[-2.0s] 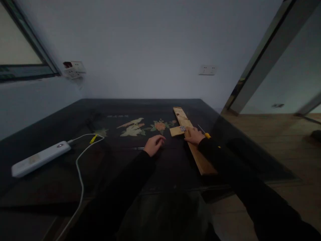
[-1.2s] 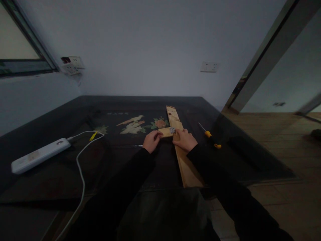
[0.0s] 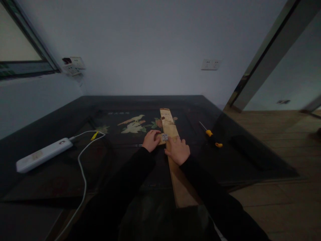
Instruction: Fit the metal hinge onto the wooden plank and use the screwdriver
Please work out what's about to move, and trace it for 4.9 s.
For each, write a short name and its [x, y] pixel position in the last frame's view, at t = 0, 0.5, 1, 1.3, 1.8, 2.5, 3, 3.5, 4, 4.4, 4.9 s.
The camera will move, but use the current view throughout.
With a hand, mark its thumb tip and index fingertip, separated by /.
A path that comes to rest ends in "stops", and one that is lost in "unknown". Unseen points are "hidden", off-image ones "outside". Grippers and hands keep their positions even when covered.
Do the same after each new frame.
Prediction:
left hand: [159, 137]/[161, 133] [165, 143]/[164, 133] stops
right hand: [165, 149]/[169, 137] [168, 138]/[171, 133] [164, 142]/[164, 134] [163, 142]/[163, 134] [163, 142]/[163, 134] [166, 141]/[165, 136] stops

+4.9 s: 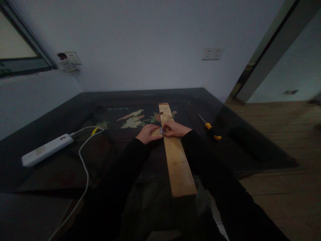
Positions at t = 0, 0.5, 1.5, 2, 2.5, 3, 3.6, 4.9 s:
right hand: [164, 135]/[163, 130] [161, 136]/[162, 129] [158, 128]/[162, 130] [163, 126]/[164, 130] [165, 137]/[163, 130] [165, 136]/[164, 132] [165, 138]/[165, 130] [163, 134]/[162, 126]

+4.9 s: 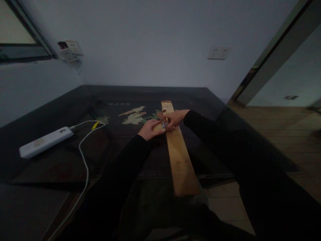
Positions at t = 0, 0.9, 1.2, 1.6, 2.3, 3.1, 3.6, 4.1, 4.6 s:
small wooden block: [159, 127] [168, 133] [168, 133] [169, 134] [168, 133] [127, 123] [124, 122] stops
small metal hinge: [164, 125] [175, 130] [174, 133] [175, 133] [176, 131] [178, 130] [178, 129] [177, 132] [176, 132]
left hand: [164, 131]/[163, 122] [172, 140]/[173, 126] [172, 140]/[173, 126] [172, 141]/[173, 126] [170, 140]/[170, 125] [133, 123]/[127, 118] [147, 120]/[148, 117] [176, 128]/[173, 133] [177, 130]/[173, 133]
right hand: [166, 132]/[165, 124] [176, 137]/[175, 129] [174, 130]/[175, 131] [170, 130]/[174, 134] [172, 129]/[174, 132] [176, 126]/[175, 129] [175, 126]/[174, 129] [175, 126]/[176, 132] [175, 125]/[178, 129]

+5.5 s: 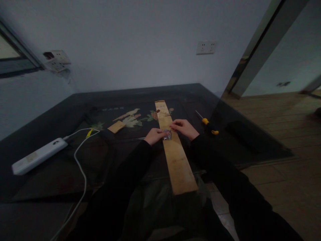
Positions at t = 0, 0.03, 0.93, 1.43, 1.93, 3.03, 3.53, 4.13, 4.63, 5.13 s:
left hand: [171, 133]/[168, 137] [171, 134]/[168, 137] [171, 133]/[166, 139] [170, 133]/[165, 139] [170, 133]/[166, 139] [171, 133]/[166, 139] [170, 134]/[165, 139] [171, 133]/[166, 139] [168, 132]/[164, 138] [165, 132]/[161, 137]
right hand: [169, 126]/[170, 128] [170, 127]/[170, 128] [169, 132]/[168, 132] [168, 131]/[168, 130] [172, 127]/[170, 124] [169, 140]/[169, 136] [167, 136]/[168, 135] [169, 129]/[169, 131] [165, 139]/[166, 136] [164, 136]/[165, 136]

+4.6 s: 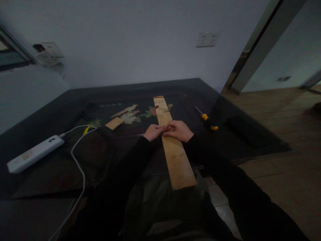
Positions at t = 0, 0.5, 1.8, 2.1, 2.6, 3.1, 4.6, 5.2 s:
small metal hinge: [166, 131] hidden [167, 129] [167, 130] [166, 130] [166, 131] [150, 126] [116, 137]
left hand: [167, 129]/[163, 134] [163, 129]/[160, 134] [165, 128]/[161, 133] [166, 128]/[160, 134] [168, 128]/[164, 133] [167, 130]/[162, 133] [151, 124]/[147, 129] [114, 135]/[111, 140]
right hand: [163, 135]/[165, 132] [162, 133]/[164, 132] [163, 132]/[163, 131] [163, 128]/[164, 128] [173, 121]/[171, 120] [166, 125]/[165, 124] [173, 118]/[172, 118] [156, 125]/[151, 126]

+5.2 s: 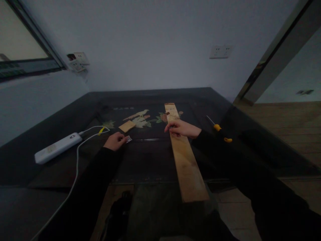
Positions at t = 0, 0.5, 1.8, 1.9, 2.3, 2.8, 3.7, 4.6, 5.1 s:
long wooden plank: [180, 141] [180, 141] [180, 141] [180, 141] [172, 139] [149, 135] [149, 135] [149, 130] [149, 130]
left hand: [128, 138]/[124, 142] [130, 142]/[127, 140] [130, 137]/[133, 134] [131, 137]/[134, 135] [132, 137]/[134, 136] [132, 136]/[133, 135] [130, 133]/[132, 130] [133, 135]/[133, 131] [136, 132]/[134, 132]
right hand: [170, 131]/[165, 133] [131, 131]/[130, 132] [180, 144]/[178, 134] [183, 151]/[182, 139] [174, 153]/[173, 140] [147, 145]/[148, 133] [146, 144]/[148, 134] [179, 124]/[178, 117] [216, 130]/[215, 122]

